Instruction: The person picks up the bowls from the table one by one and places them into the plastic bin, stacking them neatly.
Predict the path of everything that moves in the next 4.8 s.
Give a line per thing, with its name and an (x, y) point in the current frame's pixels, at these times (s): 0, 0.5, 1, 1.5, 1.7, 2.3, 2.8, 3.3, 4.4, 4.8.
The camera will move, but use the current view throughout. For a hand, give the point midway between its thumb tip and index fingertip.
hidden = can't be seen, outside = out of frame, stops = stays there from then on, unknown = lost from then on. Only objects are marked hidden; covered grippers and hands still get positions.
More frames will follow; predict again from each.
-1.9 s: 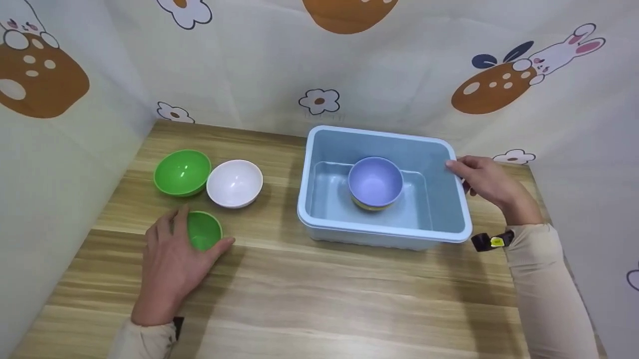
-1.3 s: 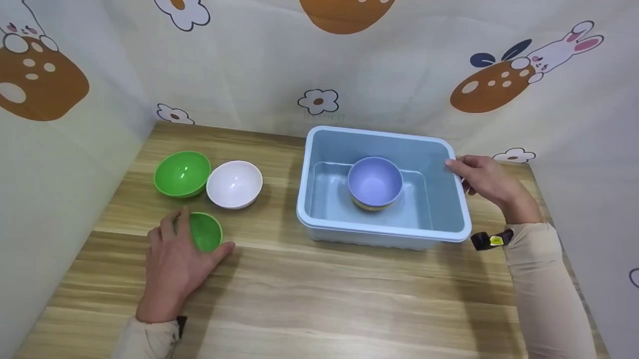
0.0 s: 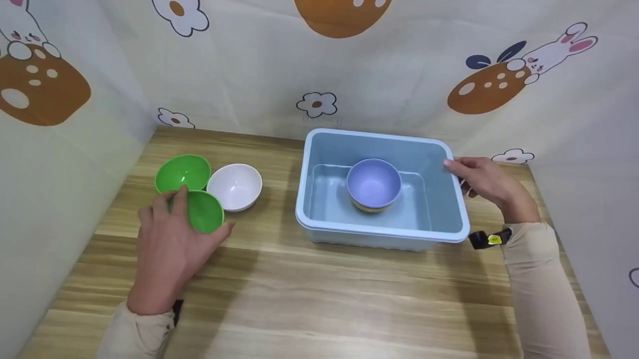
green plastic bowl: (197, 213) (207, 194) (228, 174) (251, 151) (260, 140) (302, 122) (339, 110) (375, 115) (399, 130) (402, 141)
left hand: (202, 209) (215, 190) (237, 169) (260, 148) (271, 139) (312, 122) (349, 111) (384, 114) (413, 132) (415, 145)

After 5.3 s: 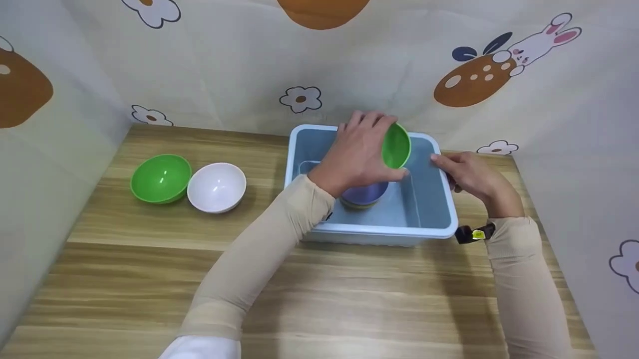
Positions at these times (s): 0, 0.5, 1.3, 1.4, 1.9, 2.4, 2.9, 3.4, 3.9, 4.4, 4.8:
green plastic bowl: (384, 146) (375, 160) (366, 173) (365, 174) (364, 176) stops
left hand: (399, 150) (391, 166) (383, 183) (383, 185) (380, 187) (378, 187) (376, 186) (381, 177) (391, 167) (405, 163) (407, 150)

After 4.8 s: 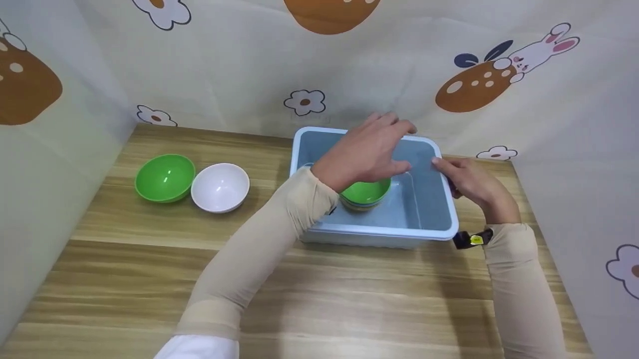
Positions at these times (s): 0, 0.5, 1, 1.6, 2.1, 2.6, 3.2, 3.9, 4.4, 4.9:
left hand: (409, 153) (388, 132) (355, 121) (305, 112) (261, 116) (238, 140) (241, 175) (237, 187) (241, 184) (243, 185)

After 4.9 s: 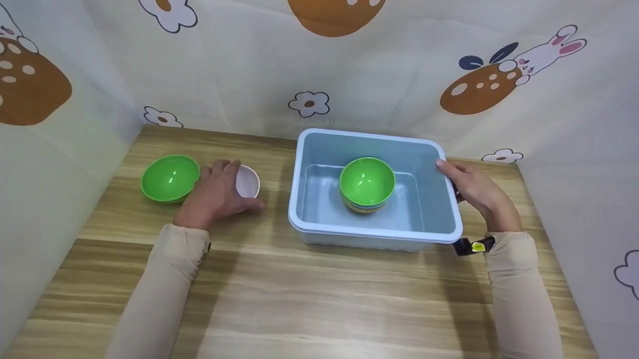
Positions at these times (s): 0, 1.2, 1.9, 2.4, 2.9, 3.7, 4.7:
white plastic bowl: (233, 185) (237, 173) (250, 153) (264, 143) (286, 138) (326, 131) (372, 137)
left hand: (247, 186) (249, 173) (261, 155) (273, 147) (296, 143) (333, 137) (380, 142)

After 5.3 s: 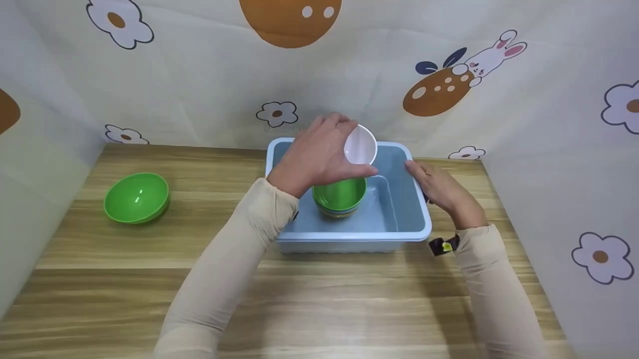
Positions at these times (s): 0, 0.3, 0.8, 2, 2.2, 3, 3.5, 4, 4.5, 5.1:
white plastic bowl: (352, 147) (351, 150) (352, 157) (340, 181) stops
left hand: (364, 151) (365, 155) (366, 160) (355, 188) (355, 190) (354, 192) (354, 193) (358, 188) (364, 165) (360, 146)

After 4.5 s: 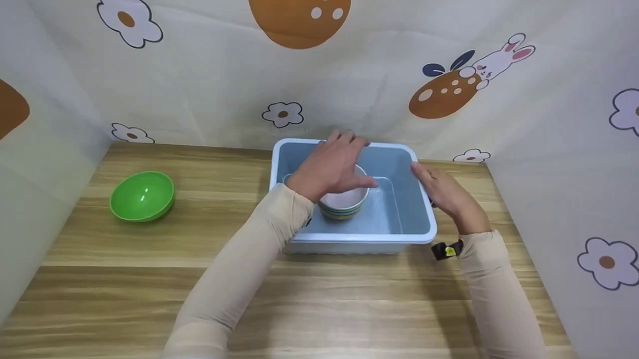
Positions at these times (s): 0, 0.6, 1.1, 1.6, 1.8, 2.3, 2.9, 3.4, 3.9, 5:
left hand: (369, 167) (366, 147) (336, 124) (294, 112) (276, 110) (241, 109) (201, 115) (182, 141) (173, 161) (165, 179)

